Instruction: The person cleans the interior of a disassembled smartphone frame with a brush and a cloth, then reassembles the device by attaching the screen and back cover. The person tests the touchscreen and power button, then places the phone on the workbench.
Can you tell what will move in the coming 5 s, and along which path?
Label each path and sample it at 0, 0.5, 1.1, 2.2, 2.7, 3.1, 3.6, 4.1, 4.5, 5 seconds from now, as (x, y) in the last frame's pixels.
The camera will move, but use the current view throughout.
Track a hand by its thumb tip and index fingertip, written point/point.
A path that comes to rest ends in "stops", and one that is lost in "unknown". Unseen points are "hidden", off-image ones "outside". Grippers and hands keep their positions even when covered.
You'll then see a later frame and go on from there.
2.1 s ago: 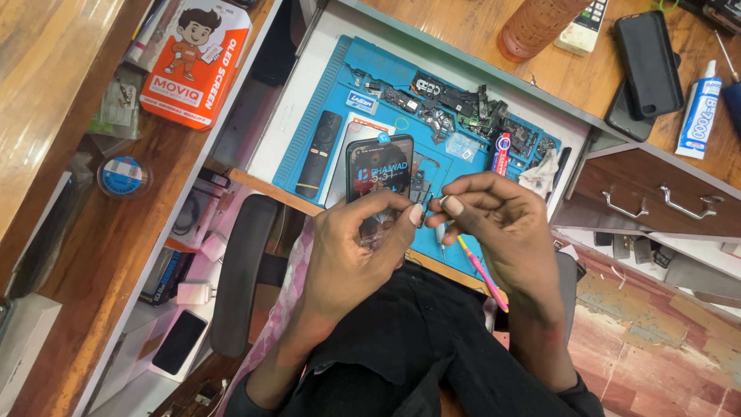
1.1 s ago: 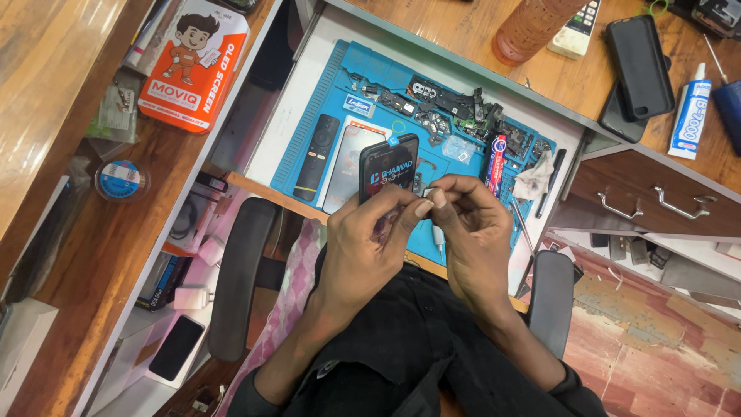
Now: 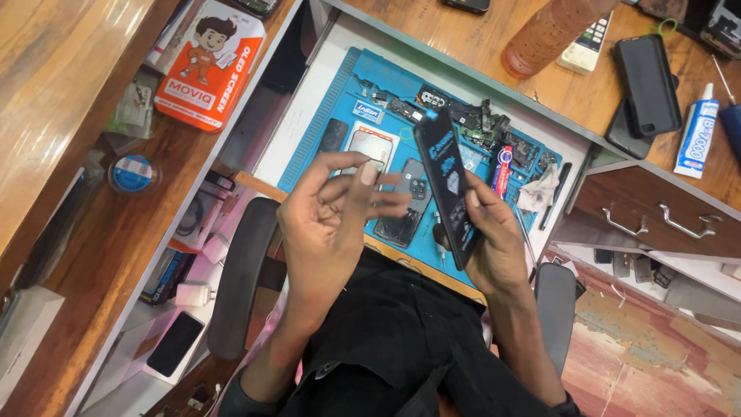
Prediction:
black smartphone with printed screen film: (447, 189) (443, 201) (447, 199) (457, 211) (455, 221) (437, 228) (443, 236) (441, 254) stops
left hand: (369, 174)/(374, 164) (398, 185)/(403, 168) (395, 183)/(401, 167) (390, 201)/(404, 182) (415, 191)/(423, 151) (390, 197)/(444, 145) (404, 228)/(408, 110) (405, 223)/(422, 136) (410, 215)/(431, 151) (412, 209)/(431, 155)
right hand: (473, 191)/(447, 166) (474, 208)/(453, 179) (477, 211)/(463, 179) (481, 228)/(479, 191) (478, 224)/(465, 190) (463, 227)/(444, 195) (472, 228)/(442, 198) (466, 246)/(422, 211) stops

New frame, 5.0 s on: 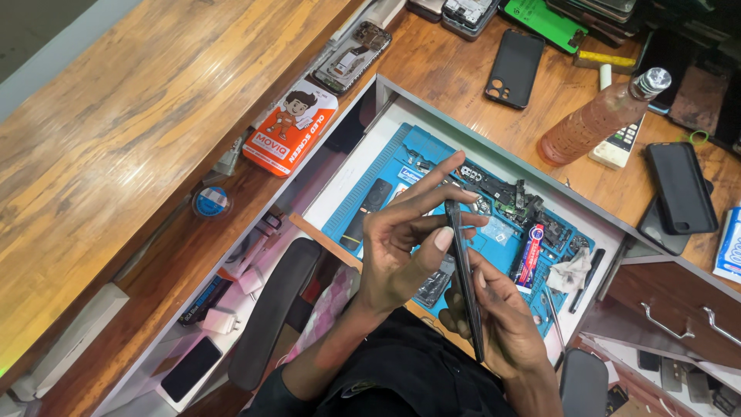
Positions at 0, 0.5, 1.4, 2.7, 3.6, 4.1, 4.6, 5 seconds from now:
black smartphone with printed screen film: (465, 279) (466, 272) (476, 270) (440, 248) (439, 239) (444, 239) (451, 241) (452, 243)
left hand: (447, 229)/(465, 191) (449, 216)/(456, 178) (464, 212)/(476, 184) (463, 213)/(453, 174) (460, 200)/(449, 173) (437, 187)/(456, 171) (426, 181)/(462, 173) (419, 182)/(464, 172)
right hand: (484, 281)/(450, 247) (481, 272)/(447, 256) (488, 278)/(456, 252) (482, 252)/(459, 265) (454, 282)/(442, 249) (455, 275)/(442, 239) (454, 283)/(445, 243) (451, 288)/(444, 246)

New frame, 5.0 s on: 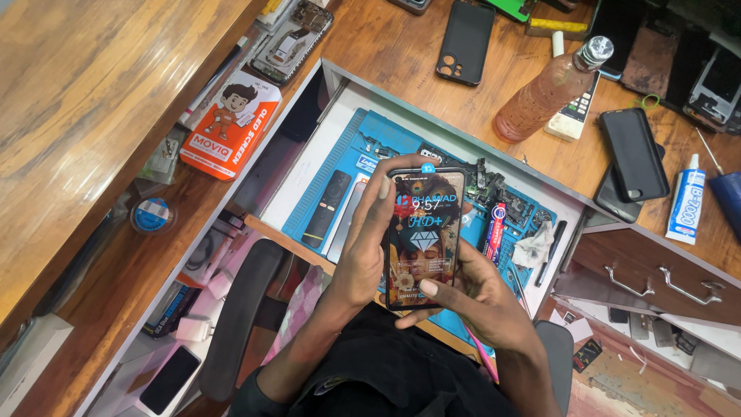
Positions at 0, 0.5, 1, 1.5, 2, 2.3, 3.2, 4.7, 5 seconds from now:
left hand: (382, 180)/(431, 163) (380, 180)/(430, 163) (380, 181)/(430, 163) (379, 180)/(430, 162) (383, 188)/(418, 143) (440, 217)/(413, 134) (412, 235)/(454, 196) (428, 219)/(439, 163) (414, 226)/(464, 194)
right hand: (427, 284)/(417, 238) (425, 285)/(417, 237) (452, 259)/(425, 239) (437, 280)/(424, 229) (442, 281)/(431, 228) (443, 288)/(438, 219) (452, 284)/(440, 221) (463, 250)/(444, 216) (468, 251)/(444, 220)

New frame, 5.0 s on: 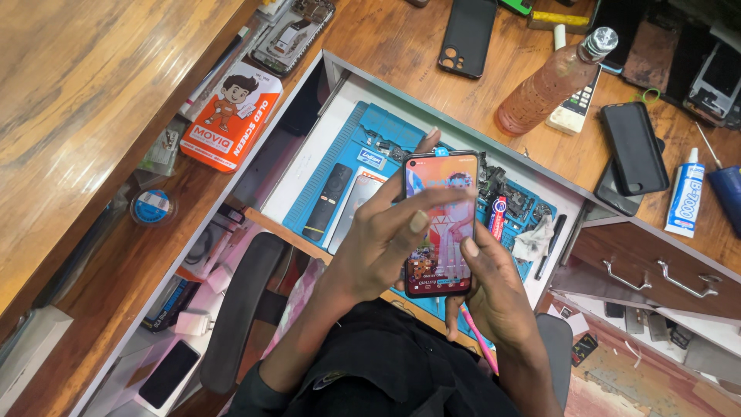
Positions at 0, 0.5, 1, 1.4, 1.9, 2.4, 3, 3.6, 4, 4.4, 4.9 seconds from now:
black smartphone with printed screen film: (440, 225) (448, 224) (447, 225) (449, 228) (453, 230) (447, 227) (447, 226) (456, 224) (455, 226) (458, 226) (462, 222)
left hand: (418, 217)/(469, 185) (412, 213)/(428, 139) (424, 207)/(421, 134) (405, 200)/(424, 141) (426, 210)/(427, 145) (475, 242)/(428, 142) (467, 245)/(459, 178) (456, 260)/(463, 191) (459, 261)/(465, 191) (445, 275)/(466, 204) (430, 305)/(461, 259)
right hand: (472, 244)/(447, 212) (487, 241)/(450, 215) (490, 242)/(453, 211) (494, 241)/(449, 210) (498, 249)/(455, 213) (485, 248)/(454, 223) (498, 246)/(455, 216) (525, 245)/(453, 214) (525, 244)/(453, 217) (531, 245)/(455, 215) (535, 239)/(456, 213)

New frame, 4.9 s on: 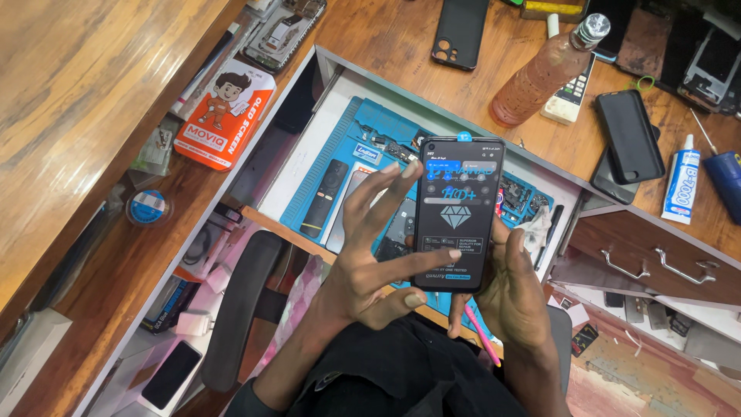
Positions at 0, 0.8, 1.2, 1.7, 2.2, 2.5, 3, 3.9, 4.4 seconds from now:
left hand: (426, 299)/(456, 252) (453, 225)/(414, 126) (440, 223)/(414, 137) (433, 224)/(412, 136) (436, 218)/(413, 134) (422, 211)/(414, 129) (430, 221)/(415, 132) (422, 224)/(411, 136) (438, 221)/(412, 130)
right hand: (529, 230)/(450, 206) (524, 228)/(453, 201) (526, 230)/(453, 207) (527, 229)/(453, 207) (525, 229)/(450, 206) (478, 247)/(455, 206) (477, 251)/(456, 209) (482, 248)/(457, 207) (477, 245)/(454, 208)

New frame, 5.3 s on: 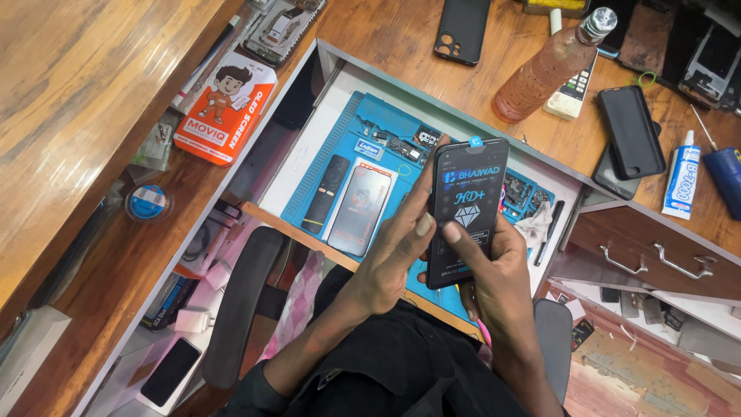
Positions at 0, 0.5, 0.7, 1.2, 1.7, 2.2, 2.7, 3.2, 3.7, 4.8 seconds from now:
black smartphone with printed screen film: (465, 213) (441, 212) (439, 211) (441, 212) (438, 212) (446, 216) stops
left hand: (424, 219)/(435, 146) (403, 194)/(420, 136) (400, 192)/(416, 135) (395, 196)/(415, 135) (379, 192)/(415, 133) (385, 196)/(431, 133) (383, 194)/(427, 134) (382, 191)/(432, 131) (386, 195)/(429, 135) (381, 197)/(428, 135)
right hand: (451, 227)/(450, 214) (443, 243)/(443, 226) (494, 208)/(492, 210) (459, 216)/(495, 163) (435, 240)/(492, 158) (453, 217)/(501, 150) (445, 218)/(498, 149) (457, 220)/(502, 156) (435, 220)/(507, 146) (454, 218)/(512, 148)

